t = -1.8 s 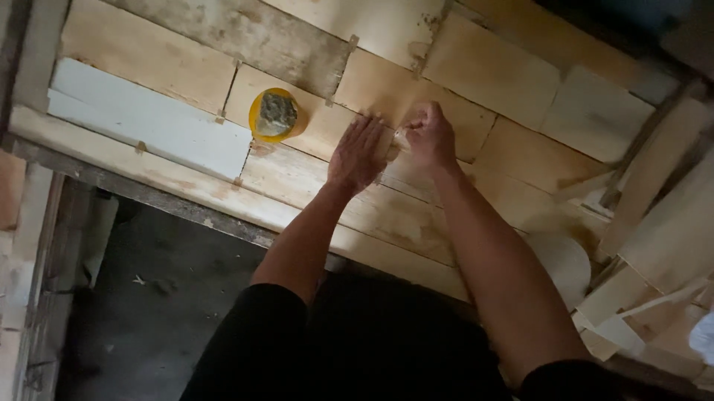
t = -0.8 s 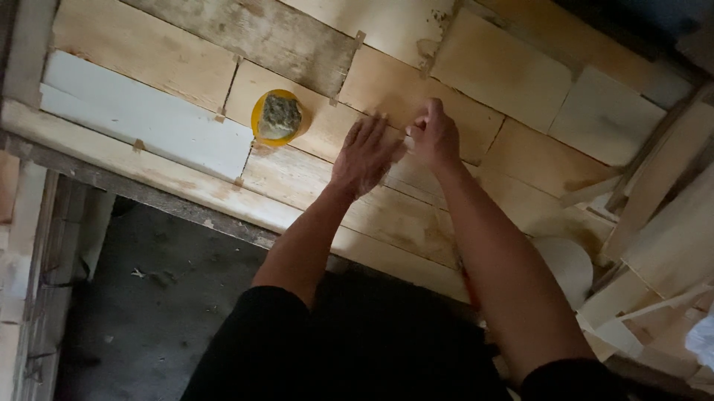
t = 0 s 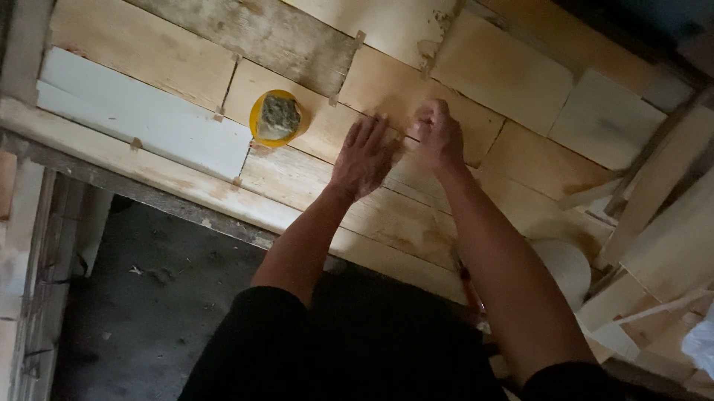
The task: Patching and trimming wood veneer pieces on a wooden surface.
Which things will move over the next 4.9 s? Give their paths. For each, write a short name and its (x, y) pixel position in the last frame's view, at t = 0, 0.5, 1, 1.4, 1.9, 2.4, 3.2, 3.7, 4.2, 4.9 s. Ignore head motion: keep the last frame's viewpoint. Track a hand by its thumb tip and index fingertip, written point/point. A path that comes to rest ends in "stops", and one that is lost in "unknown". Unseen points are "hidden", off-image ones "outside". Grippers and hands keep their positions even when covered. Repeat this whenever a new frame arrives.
left hand: (391, 161)/(400, 134) (391, 160)/(399, 133) (394, 157)/(400, 123) (397, 148)/(395, 122) (399, 153)/(390, 114) (397, 151)/(389, 108) (398, 153)/(385, 108) (395, 152)/(386, 106) (393, 153)/(385, 107) (387, 160)/(381, 114)
right hand: (423, 124)/(425, 109) (407, 124)/(424, 106) (429, 104)/(439, 99) (453, 87)/(449, 86) (433, 76)/(416, 79) (412, 90)/(404, 86) (449, 73)/(422, 76) (416, 84)/(405, 84) (391, 93)/(395, 93) (492, 79)/(452, 77)

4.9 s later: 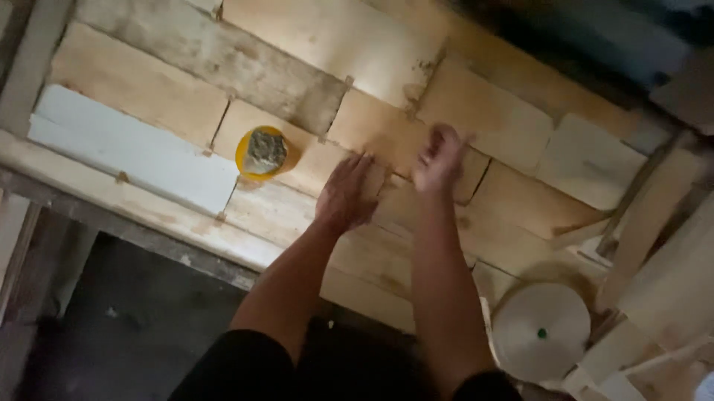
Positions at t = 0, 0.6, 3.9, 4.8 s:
red utility knife: (456, 336) (456, 336) (456, 336) (442, 331)
left hand: (374, 203)/(368, 160) (382, 213)/(373, 165) (336, 307)/(327, 298) (391, 313)/(378, 316)
right hand: (474, 132)/(436, 129) (454, 357)/(458, 352) unknown

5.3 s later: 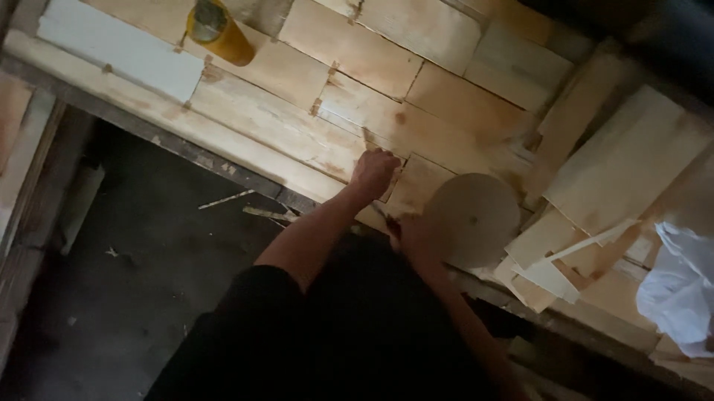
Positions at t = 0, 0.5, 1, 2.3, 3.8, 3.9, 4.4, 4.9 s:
red utility knife: (392, 225) (420, 251) (430, 245) (426, 243) (359, 186) (359, 181) (380, 207) (380, 207)
strip of brown paper tape: (367, 140) (392, 199) (381, 221) (409, 229) (311, 202) (303, 192) (299, 176) (278, 184)
left hand: (390, 172)/(394, 168) (401, 194)/(402, 186) (410, 206)/(417, 196) (415, 237)/(417, 233) (293, 191)/(293, 196) (281, 180)/(283, 184) (267, 170)/(267, 126) (251, 176)/(282, 131)
right hand: (396, 233)/(403, 219) (426, 261)/(425, 242) (447, 249)/(436, 238) (433, 251)/(430, 237) (346, 199)/(348, 183) (340, 193)/(347, 178) (262, 151)/(252, 152) (236, 172)/(229, 163)

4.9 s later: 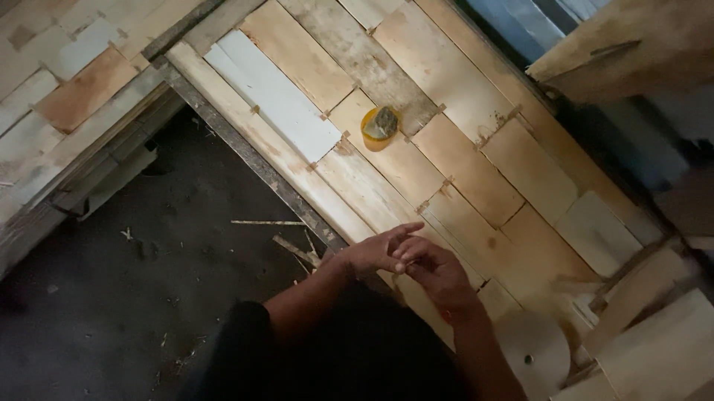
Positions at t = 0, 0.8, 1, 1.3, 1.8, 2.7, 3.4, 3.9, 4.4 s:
yellow cup with sponge: (380, 128) (380, 128) (380, 128) (380, 128) (380, 128) (380, 128) (415, 141) (426, 155) (424, 155)
strip of brown paper tape: (398, 271) (408, 263) (410, 257) (415, 216) (395, 198) (404, 158) (450, 187) (432, 162) (421, 150)
left hand: (401, 269)/(419, 226) (405, 228)/(434, 215) (405, 215)/(431, 209) (409, 214)/(409, 196) (393, 195)/(391, 178) (384, 153)/(367, 111) (417, 153)/(401, 94) (420, 172)/(416, 118) (428, 154)/(416, 134)
right hand: (404, 270)/(406, 263) (423, 239)/(423, 236) (434, 231)/(432, 230) (420, 220)/(422, 215) (395, 197)/(407, 181) (402, 153)/(405, 159) (450, 178)/(454, 182) (434, 167)/(441, 164) (428, 154)/(448, 147)

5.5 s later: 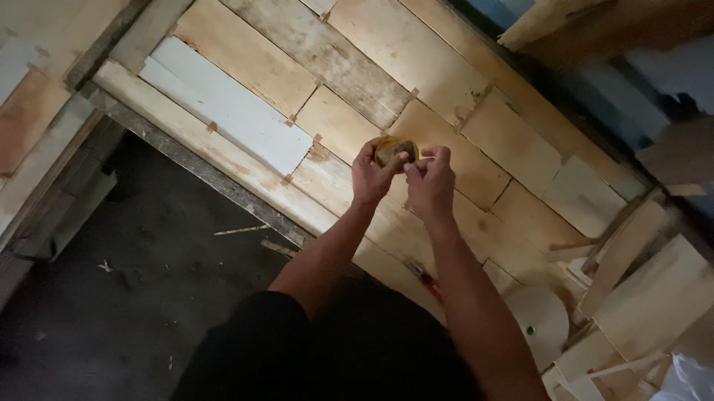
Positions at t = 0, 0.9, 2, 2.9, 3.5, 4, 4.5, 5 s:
strip of brown paper tape: (399, 157) (413, 175) (524, 159) (496, 103) (492, 103) (491, 102) stops
left hand: (405, 156)/(389, 138) (402, 153)/(385, 136) (486, 136)/(486, 105) (486, 132)/(487, 100) (486, 127)/(494, 96) (486, 127)/(493, 98) (490, 126)/(489, 101) (490, 122)/(492, 102)
right hand: (408, 165)/(425, 155) (420, 178)/(436, 169) (522, 155)/(534, 148) (501, 108)/(512, 92) (495, 106)/(507, 93) (495, 106)/(508, 93) (489, 107)/(512, 94) (485, 104)/(508, 97)

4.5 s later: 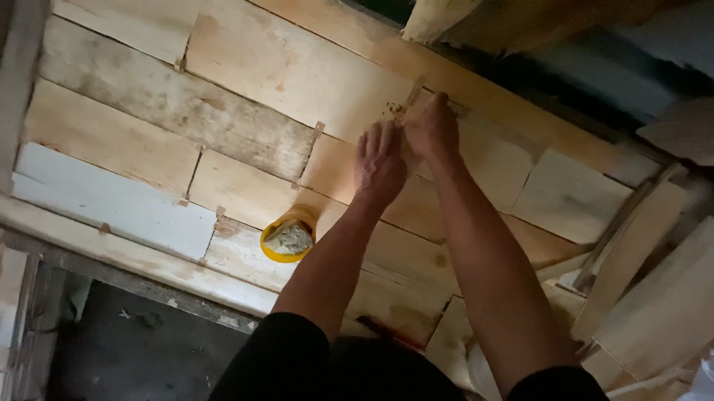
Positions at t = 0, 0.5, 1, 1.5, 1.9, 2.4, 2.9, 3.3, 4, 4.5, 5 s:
red utility knife: (392, 333) (392, 333) (392, 333) (392, 333) (392, 333) (386, 344) (419, 271) (426, 189) (407, 157) (401, 166) (400, 163)
left hand: (407, 154)/(398, 124) (405, 151)/(400, 127) (398, 161)/(397, 123) (395, 160)/(393, 123) (395, 159)/(396, 126) (387, 166)/(396, 136) (388, 168)/(399, 136) (385, 166)/(403, 137) (392, 158)/(402, 140) (399, 161)/(399, 136) (395, 163)/(398, 135)
right hand: (408, 123)/(436, 99) (404, 120)/(434, 102) (423, 118)/(438, 102) (468, 156)/(488, 130) (416, 318)/(424, 305) (383, 357)/(383, 340) (412, 277)/(423, 271) (415, 209)/(426, 199) (398, 201)/(420, 161) (400, 196)/(411, 162) (400, 199)/(411, 163)

